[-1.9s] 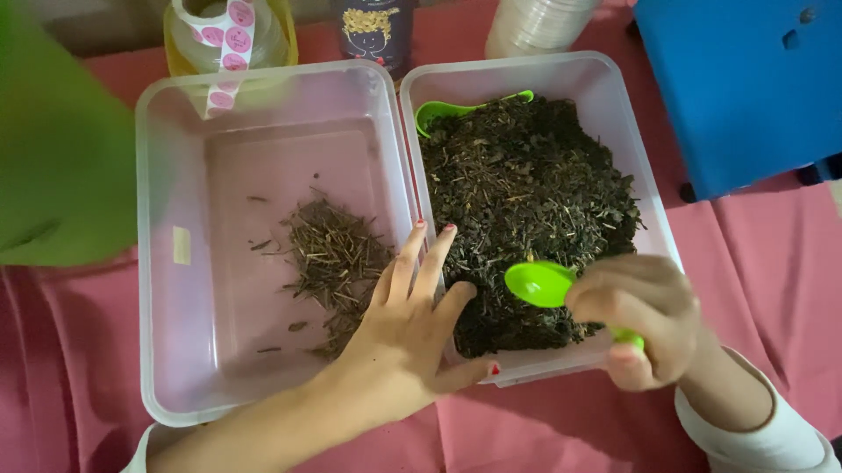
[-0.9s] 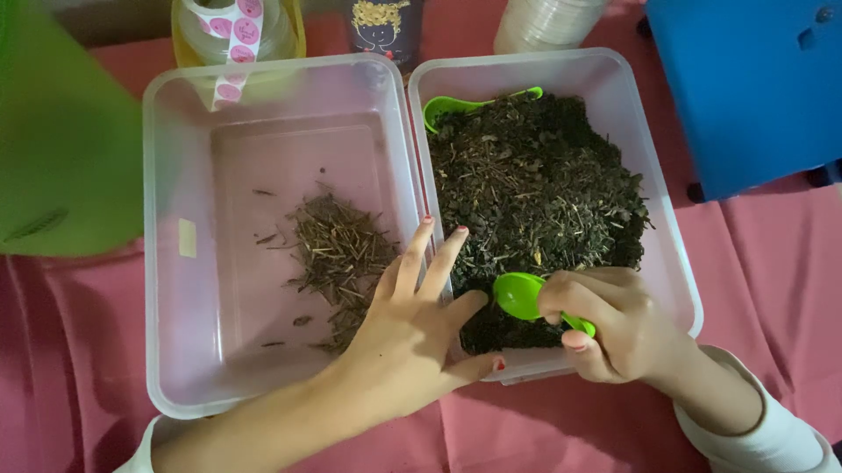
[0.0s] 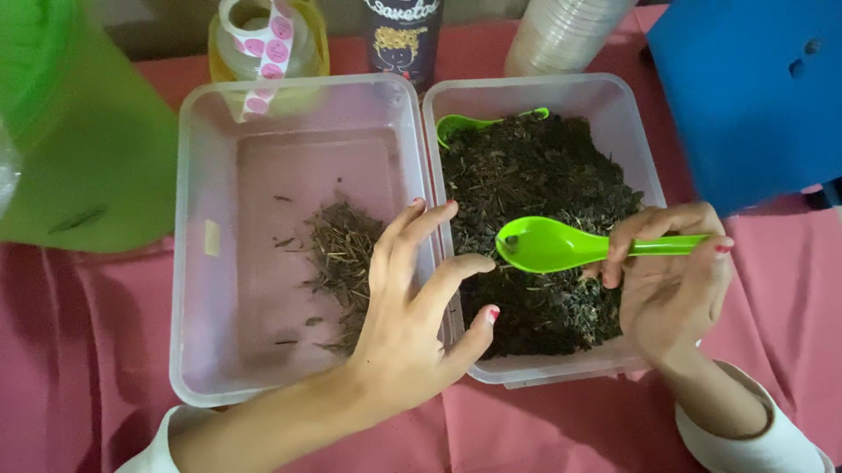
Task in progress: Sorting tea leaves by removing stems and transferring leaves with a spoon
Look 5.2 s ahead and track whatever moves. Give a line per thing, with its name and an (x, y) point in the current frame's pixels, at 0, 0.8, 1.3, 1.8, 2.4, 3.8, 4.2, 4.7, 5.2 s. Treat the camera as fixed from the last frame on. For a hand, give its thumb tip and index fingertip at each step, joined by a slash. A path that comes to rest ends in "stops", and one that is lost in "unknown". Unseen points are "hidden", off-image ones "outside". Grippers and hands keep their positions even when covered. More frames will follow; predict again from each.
green plastic spoon: (595, 247) (570, 291) (577, 289) (578, 284) (553, 294) (540, 227) (552, 224) (575, 291) (550, 276)
left hand: (489, 306)/(488, 267) (491, 319)/(497, 313) (486, 326)/(496, 320) (489, 308)/(497, 310) (365, 285)/(380, 285) (458, 338)/(469, 311) (453, 322)/(441, 323) (448, 331)/(451, 317) (449, 330)/(451, 317)
right hand: (724, 239)/(648, 234) (688, 272)/(610, 270) (695, 269)/(618, 269) (690, 272)/(619, 268) (648, 280)/(600, 281) (552, 276)/(533, 272) (580, 272)/(552, 259) (623, 324)/(597, 299) (556, 276)/(557, 286)

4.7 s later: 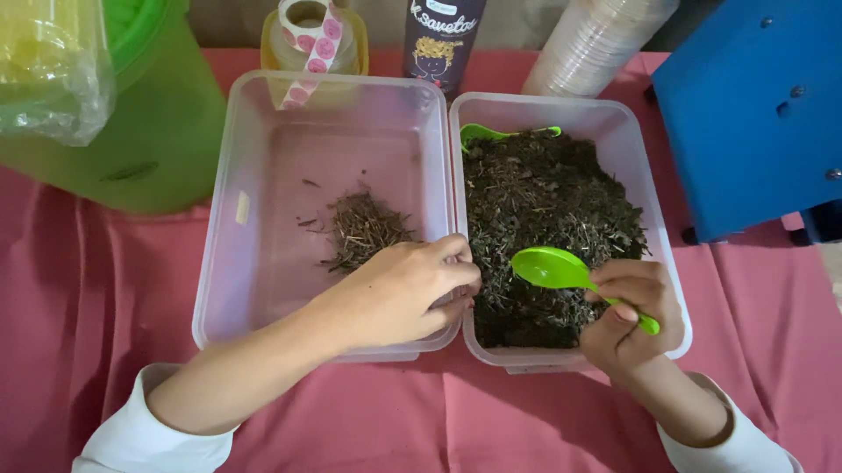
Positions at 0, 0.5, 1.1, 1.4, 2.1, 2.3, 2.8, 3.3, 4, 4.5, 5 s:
green plastic spoon: (581, 279) (558, 265) (561, 259) (558, 257) (566, 258) (578, 250) (585, 244) (588, 238) (567, 264) (567, 251) (573, 253)
left hand: (462, 306)/(464, 296) (461, 307)/(464, 295) (470, 303)/(473, 294) (470, 307)/(480, 288) (467, 309)/(480, 288) (467, 310)/(481, 286) (476, 296)/(482, 289) (477, 297)/(482, 293) (481, 286)/(503, 269) (488, 297)/(495, 273) (483, 294)/(488, 278)
right hand: (624, 306)/(600, 290) (565, 264)/(563, 276) (589, 239)/(558, 260) (585, 239)/(558, 253) (600, 236)/(583, 247) (620, 231)/(604, 239) (649, 217)/(626, 232) (651, 219)/(621, 233) (616, 225)/(589, 250) (616, 245)/(592, 249) (625, 253)/(606, 253)

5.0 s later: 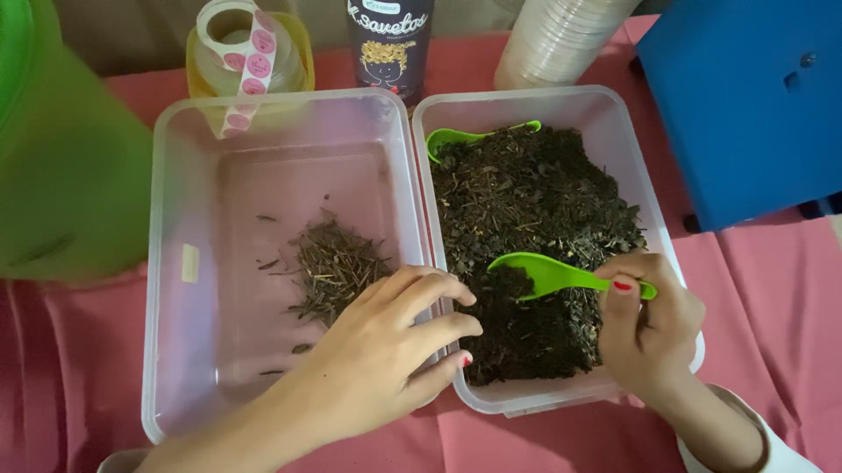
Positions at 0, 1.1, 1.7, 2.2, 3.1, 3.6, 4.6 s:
green plastic spoon: (570, 276) (581, 288) (562, 317) (655, 226) (534, 165) (550, 248) (603, 295)
left hand: (469, 353)/(473, 331) (467, 357)/(468, 336) (468, 359)/(468, 340) (460, 365)/(468, 341) stops
right hand: (628, 276)/(607, 272) (626, 306)/(601, 311) (606, 306)/(590, 325) (715, 294)/(665, 260) (586, 193)/(543, 183) (600, 262)/(558, 260) (700, 293)/(631, 298)

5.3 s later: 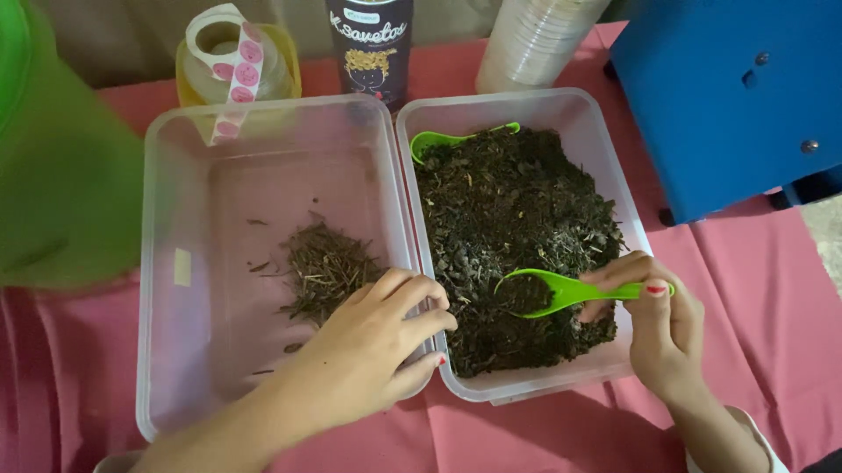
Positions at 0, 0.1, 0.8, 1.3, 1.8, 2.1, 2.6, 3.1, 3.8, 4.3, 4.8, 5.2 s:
green plastic spoon: (579, 290) (580, 290) (581, 284) (585, 280) (579, 278) (589, 273) (583, 278) (570, 278) (588, 270) (494, 267) (486, 280) (487, 279)
left hand: (445, 361)/(450, 330) (446, 360)/(451, 329) (446, 355)/(450, 327) (446, 355)/(450, 327) (447, 354)/(451, 327) (446, 356)/(451, 327) (447, 355)/(452, 326) (447, 354)/(452, 326) (450, 333)/(458, 303) (394, 289)/(424, 277) (410, 320)/(422, 306) (417, 313)/(421, 309)
right hand: (658, 284)/(596, 290) (655, 276)/(598, 288) (661, 277)/(603, 282) (654, 282)/(602, 280) (643, 282)/(593, 280) (662, 284)/(611, 276) (640, 281)/(592, 279) (630, 283)/(586, 282) (665, 261)/(615, 271) (571, 221)/(527, 259) (557, 232)/(519, 267) (555, 235)/(518, 268)

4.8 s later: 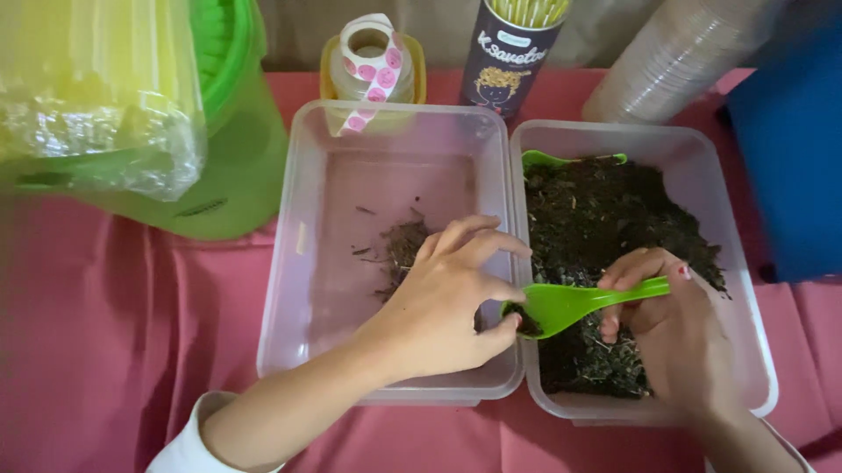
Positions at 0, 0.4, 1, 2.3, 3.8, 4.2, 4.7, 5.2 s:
green plastic spoon: (587, 300) (591, 298) (588, 296) (574, 314) stops
left hand: (512, 323)/(523, 313) (518, 318)/(520, 315) (485, 266)/(499, 261) (519, 333)/(516, 339) (530, 318)/(540, 319) (534, 322)/(543, 322) (521, 306)/(523, 309) (479, 271)/(494, 267)
right hand: (675, 265)/(623, 293) (675, 267)/(624, 293) (680, 267)/(626, 292) (659, 282)/(599, 310) stops

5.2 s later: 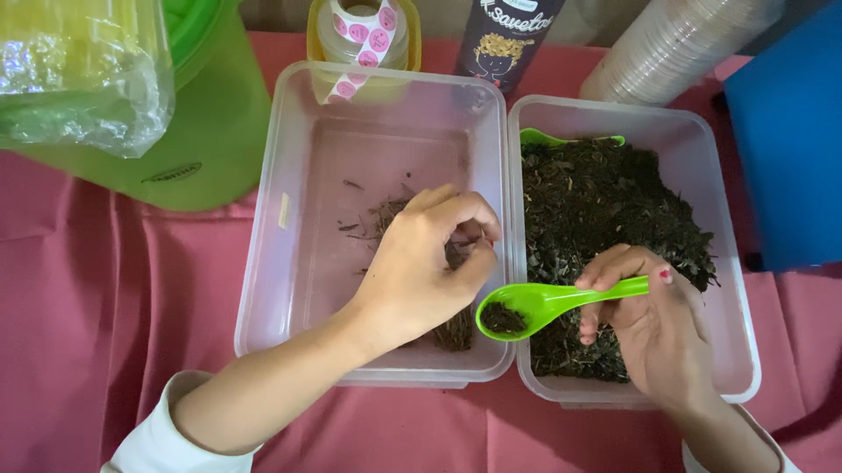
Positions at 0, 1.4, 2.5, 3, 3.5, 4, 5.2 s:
left hand: (476, 251)/(492, 248) (517, 320)/(513, 331) (496, 247)/(520, 251) (503, 241)/(515, 246) (493, 253)/(504, 267) (513, 326)/(522, 317) (500, 298)/(521, 308)

